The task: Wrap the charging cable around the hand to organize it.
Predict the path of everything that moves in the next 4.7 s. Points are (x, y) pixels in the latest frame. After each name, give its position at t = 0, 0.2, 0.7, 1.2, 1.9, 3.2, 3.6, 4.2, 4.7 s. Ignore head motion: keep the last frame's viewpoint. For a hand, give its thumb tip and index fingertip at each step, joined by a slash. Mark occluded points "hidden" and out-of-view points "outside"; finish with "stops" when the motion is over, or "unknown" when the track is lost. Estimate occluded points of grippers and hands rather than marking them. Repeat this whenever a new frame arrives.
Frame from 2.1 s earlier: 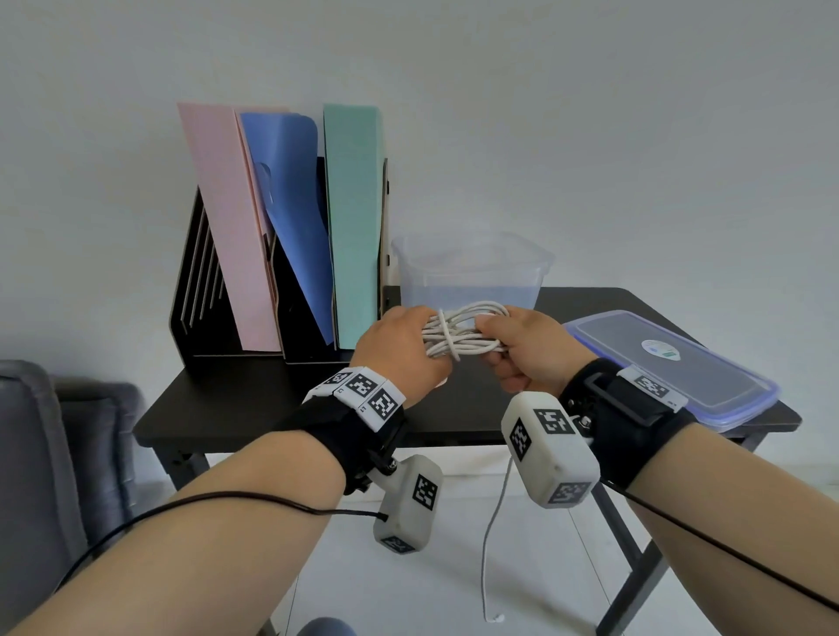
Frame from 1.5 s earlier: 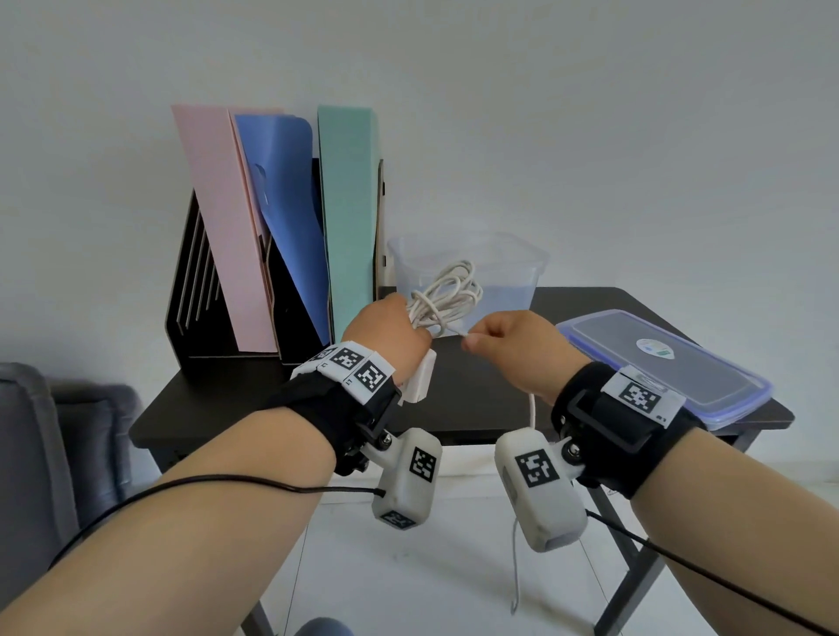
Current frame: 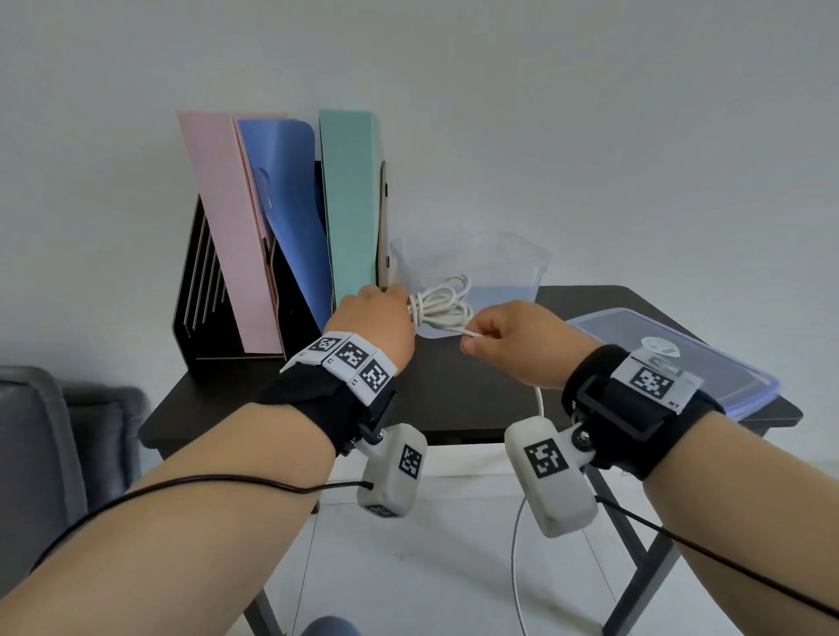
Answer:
white charging cable with plug: (430, 308) (433, 323) (457, 314) (420, 280) (435, 327) (443, 332) (470, 352) (450, 294) (482, 368)
left hand: (397, 318)/(394, 308) (391, 331)/(394, 320) (427, 308)/(446, 295) (404, 302)/(414, 295) (391, 339)/(397, 332) (395, 332)/(405, 337) (443, 338)/(463, 337) (444, 321)/(449, 324) (442, 364)/(439, 360)
right hand: (464, 335)/(472, 350) (471, 311)/(476, 324) (486, 311)/(493, 339) (447, 353)/(444, 375) (459, 318)/(459, 325) (467, 315)/(472, 328) (490, 328)/(492, 332) (458, 334)/(464, 363) (449, 321)/(448, 330)

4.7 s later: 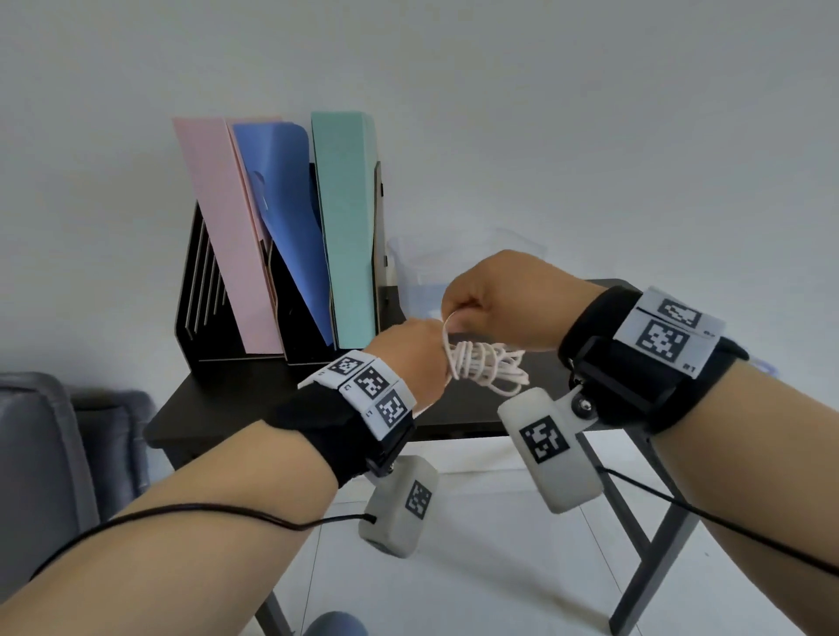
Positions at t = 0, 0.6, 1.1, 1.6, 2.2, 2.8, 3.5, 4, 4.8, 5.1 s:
white charging cable with plug: (477, 362) (496, 347) (456, 277) (465, 293) (484, 292) (448, 297) (433, 296) (438, 293) (448, 299) (449, 306)
left hand: (438, 359)/(435, 355) (474, 346)/(471, 333) (473, 308)/(468, 274) (446, 316)/(453, 302) (464, 303)/(468, 293) (471, 331)/(465, 306) (454, 300)/(434, 265) (456, 301)/(450, 272) (482, 313)/(465, 270) (473, 322)/(464, 283)
right hand: (442, 316)/(442, 324) (500, 329)/(500, 340) (476, 319)/(471, 337) (474, 319)/(494, 341) (480, 321)/(491, 347) (472, 320)/(465, 334) (472, 344)/(470, 348) (472, 349)/(466, 347) (481, 321)/(485, 335) (485, 317)/(485, 339)

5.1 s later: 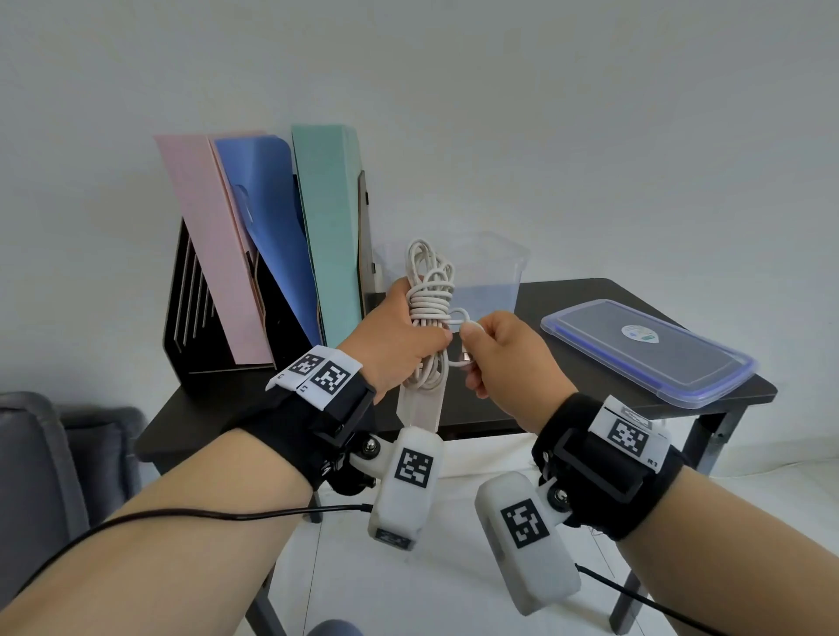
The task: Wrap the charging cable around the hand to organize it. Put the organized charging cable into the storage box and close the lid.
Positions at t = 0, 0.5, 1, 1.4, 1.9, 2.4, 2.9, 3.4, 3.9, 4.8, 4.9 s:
white charging cable with plug: (430, 309) (426, 312) (413, 296) (407, 294) (417, 302) (408, 284) (405, 289) (407, 264) (419, 241) (441, 276) (449, 309)
clear plastic storage box: (472, 275) (472, 275) (472, 275) (472, 275) (472, 275) (472, 275) (472, 275) (472, 275) (472, 275) (445, 279) (443, 280)
left hand: (454, 324)/(444, 287) (447, 329)/(443, 294) (421, 302)/(424, 279) (440, 283)/(427, 297) (452, 319)/(427, 286) (429, 295)/(418, 274) (422, 294)/(409, 266) (422, 262)/(411, 242) (425, 234)/(418, 233) (415, 282)/(424, 276) (415, 281)/(424, 275)
right hand: (466, 319)/(467, 341) (458, 332)/(466, 350) (479, 325)/(460, 319) (467, 334)/(450, 329) (462, 358)/(455, 359) (438, 379)/(453, 324) (467, 350)/(467, 300) (428, 297)/(432, 264) (446, 256)/(446, 248) (470, 267)/(458, 266) (471, 269)/(458, 277)

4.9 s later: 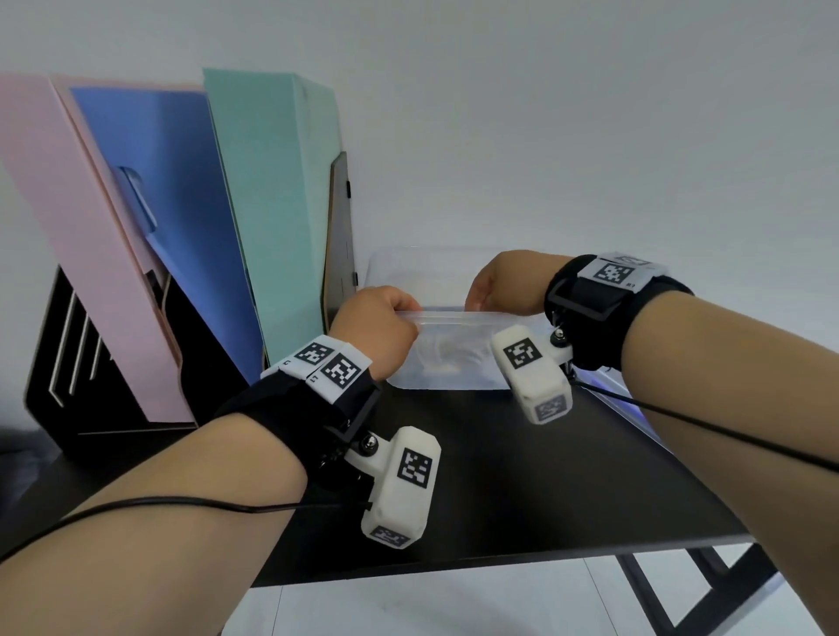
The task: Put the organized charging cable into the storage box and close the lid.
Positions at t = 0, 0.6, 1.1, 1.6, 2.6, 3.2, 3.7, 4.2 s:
white charging cable with plug: (452, 350) (495, 466) stops
clear plastic storage box: (450, 328) (482, 333) (486, 321) (491, 328) (497, 378) (522, 402) (507, 417) (476, 419)
clear lid with blue rim: (624, 404) (624, 404) (624, 404) (768, 424) outside (789, 375) (586, 355) (500, 351)
left hand: (407, 319)/(421, 308) (433, 310)/(444, 277) (495, 342)/(484, 289) (499, 335)/(491, 302) (507, 377)/(497, 342) (515, 385)/(516, 366) (493, 400)/(465, 333) (403, 392)/(346, 297)
right hand: (487, 303)/(467, 310) (550, 271)/(531, 275) (643, 405)/(663, 411) (663, 422)/(668, 403) (783, 515)/(780, 481) (716, 378)/(730, 352) (618, 381)/(588, 330) (531, 384)/(510, 330)

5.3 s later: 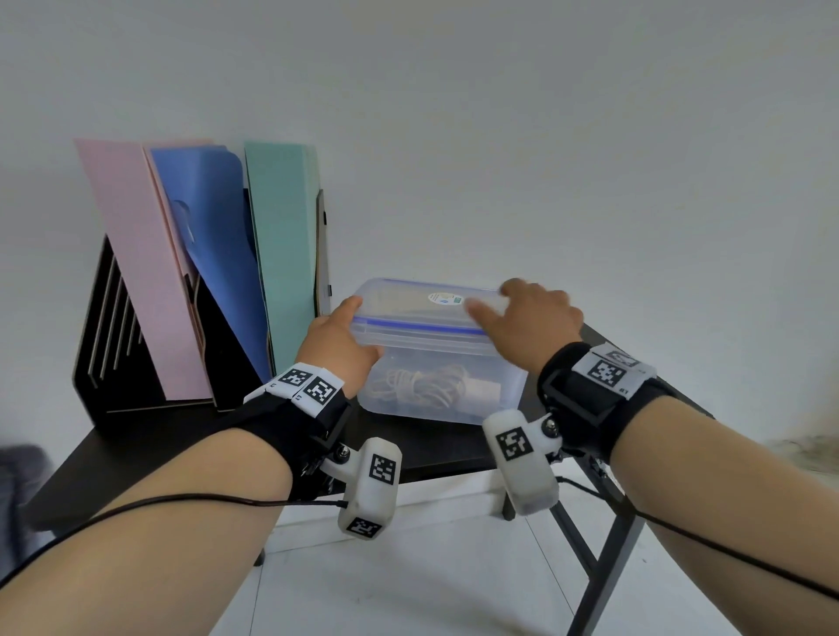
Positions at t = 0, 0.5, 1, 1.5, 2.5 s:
clear plastic storage box: (430, 367) (435, 367) (437, 369) (444, 362) (444, 310)
clear lid with blue rim: (439, 307) (437, 307) (439, 311) (444, 307) (443, 268)
left hand: (378, 341)/(355, 292) (371, 342)/(350, 299) (372, 342)/(349, 299) (381, 337)/(354, 296) (400, 312)/(377, 266)
right hand: (465, 306)/(501, 295) (503, 307)/(536, 304) (504, 321)/(540, 310) (507, 349)/(520, 309) (499, 293)/(501, 266)

